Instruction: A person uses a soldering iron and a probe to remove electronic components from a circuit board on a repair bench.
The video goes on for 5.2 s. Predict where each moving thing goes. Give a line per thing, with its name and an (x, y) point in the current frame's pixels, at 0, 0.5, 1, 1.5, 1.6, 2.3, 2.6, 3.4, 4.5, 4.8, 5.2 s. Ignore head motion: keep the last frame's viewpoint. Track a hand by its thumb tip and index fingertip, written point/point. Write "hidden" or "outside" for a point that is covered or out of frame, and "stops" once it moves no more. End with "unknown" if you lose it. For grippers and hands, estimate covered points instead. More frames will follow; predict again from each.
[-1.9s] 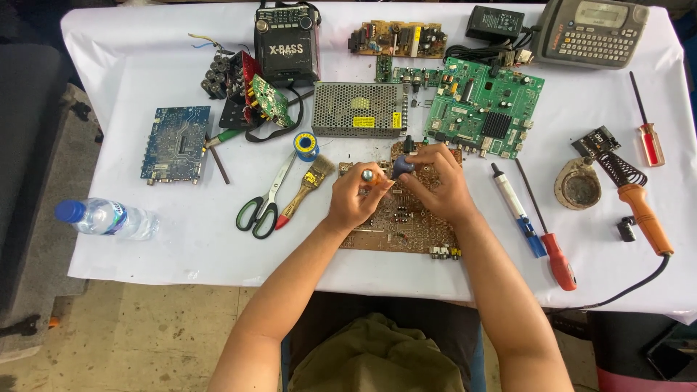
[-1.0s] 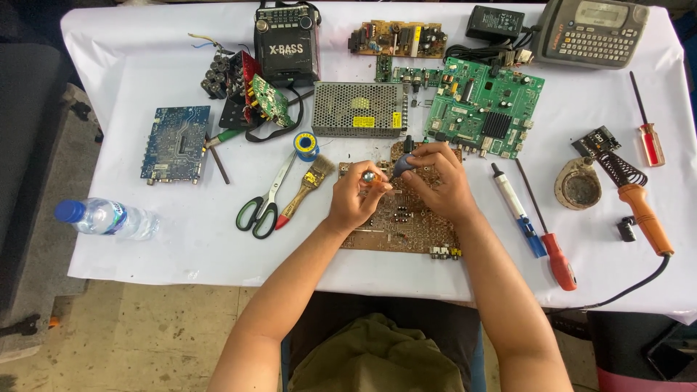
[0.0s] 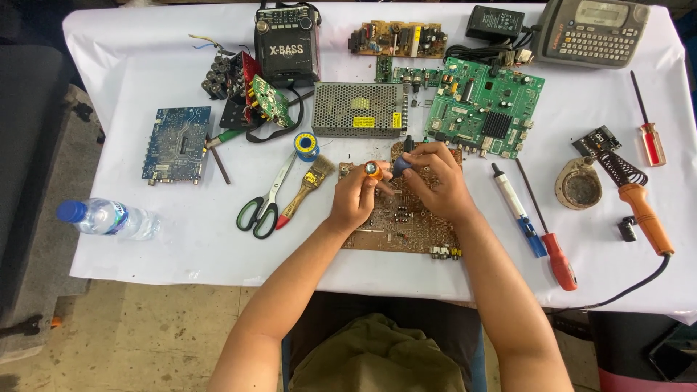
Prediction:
left hand: (373, 180)/(384, 168) (381, 185)/(387, 172) (388, 190)/(384, 167) (388, 183)/(387, 166) stops

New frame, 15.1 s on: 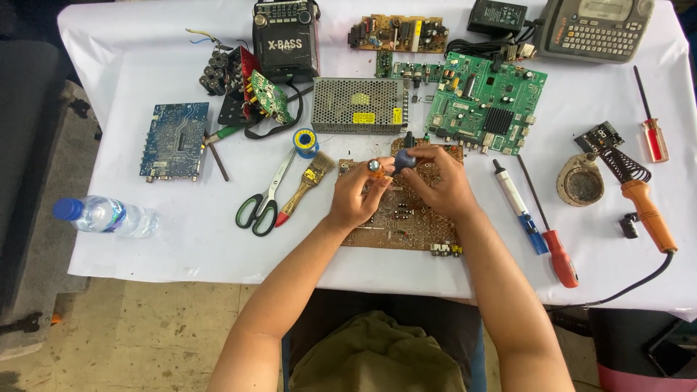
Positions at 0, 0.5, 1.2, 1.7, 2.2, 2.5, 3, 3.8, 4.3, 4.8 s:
stubby blue-handled screwdriver: (403, 161) (451, 139) (439, 141) (437, 141) (439, 145) (437, 144) (438, 146) (462, 150) (450, 154) (451, 158)
left hand: (387, 177)/(391, 166) (386, 178)/(390, 168) (387, 178)/(390, 169) (386, 178)/(390, 167) (385, 178)/(388, 163) (374, 171)/(382, 154) (389, 177)/(380, 169) (383, 176)/(387, 163) stops
right hand: (405, 169)/(411, 152) (455, 143)/(458, 128) (443, 147)/(443, 129) (436, 147)/(444, 132) (427, 148)/(437, 135) (438, 144)/(432, 127) (428, 145)/(430, 132) (453, 139)/(455, 140) (442, 147)/(445, 146) (439, 156)/(433, 142)

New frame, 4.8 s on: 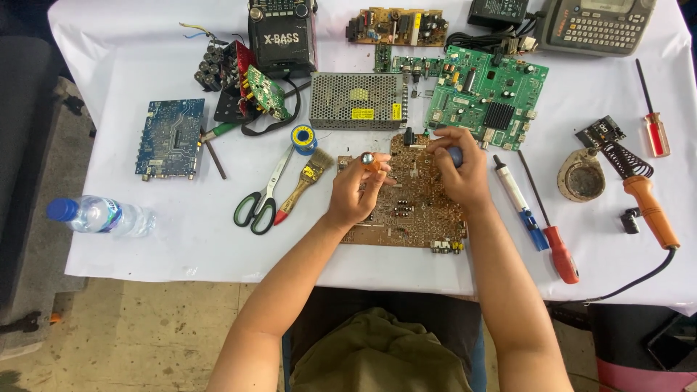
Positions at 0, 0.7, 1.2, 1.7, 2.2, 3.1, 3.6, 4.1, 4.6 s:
orange-handled tester screwdriver: (375, 166) (379, 162) (381, 165) (373, 165) (373, 171) (359, 178) (359, 182) (344, 190) (321, 256)
stubby blue-handled screwdriver: (452, 155) (454, 159) (449, 158) (445, 160) (447, 156) (484, 150) (497, 200) (493, 203) (492, 212)
left hand: (383, 174)/(388, 160) (378, 174)/(386, 161) (383, 174)/(387, 160) (382, 172)/(384, 160) (385, 176)/(385, 169) (378, 173)/(384, 170) (376, 174)/(382, 172) (365, 176)/(377, 176) (338, 235)/(354, 221)
right hand: (439, 152)/(434, 139) (438, 145)/(431, 139) (433, 151)/(431, 155) (426, 147)/(426, 160) (430, 149)/(438, 153) (464, 138)/(469, 144) (490, 207)/(486, 202) (479, 220)/(484, 209) (485, 227)/(488, 213)

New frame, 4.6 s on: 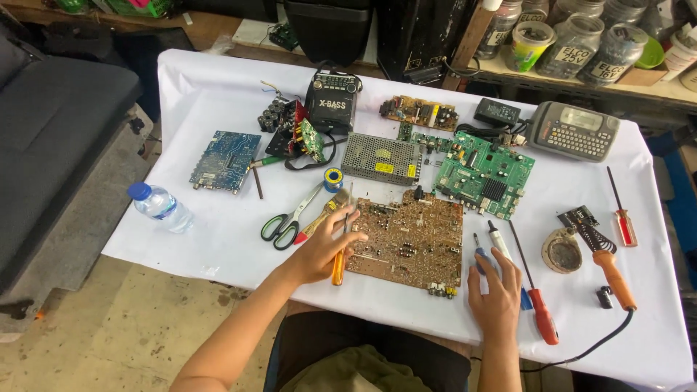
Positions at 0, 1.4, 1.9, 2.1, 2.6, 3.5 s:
orange-handled tester screwdriver: (343, 242) (336, 249) (331, 240) (339, 229) (330, 229) (330, 229)
left hand: (349, 251)/(365, 238) (333, 254)/(349, 249) (332, 260)/(347, 250) (331, 252)/(347, 245) (337, 255)/(346, 240) (346, 284)/(356, 277)
right hand: (473, 268)/(476, 256) (474, 272)/(477, 261) (473, 272)/(472, 262) (471, 273)/(472, 263) (588, 311)/(600, 304) (583, 342)/(592, 343)

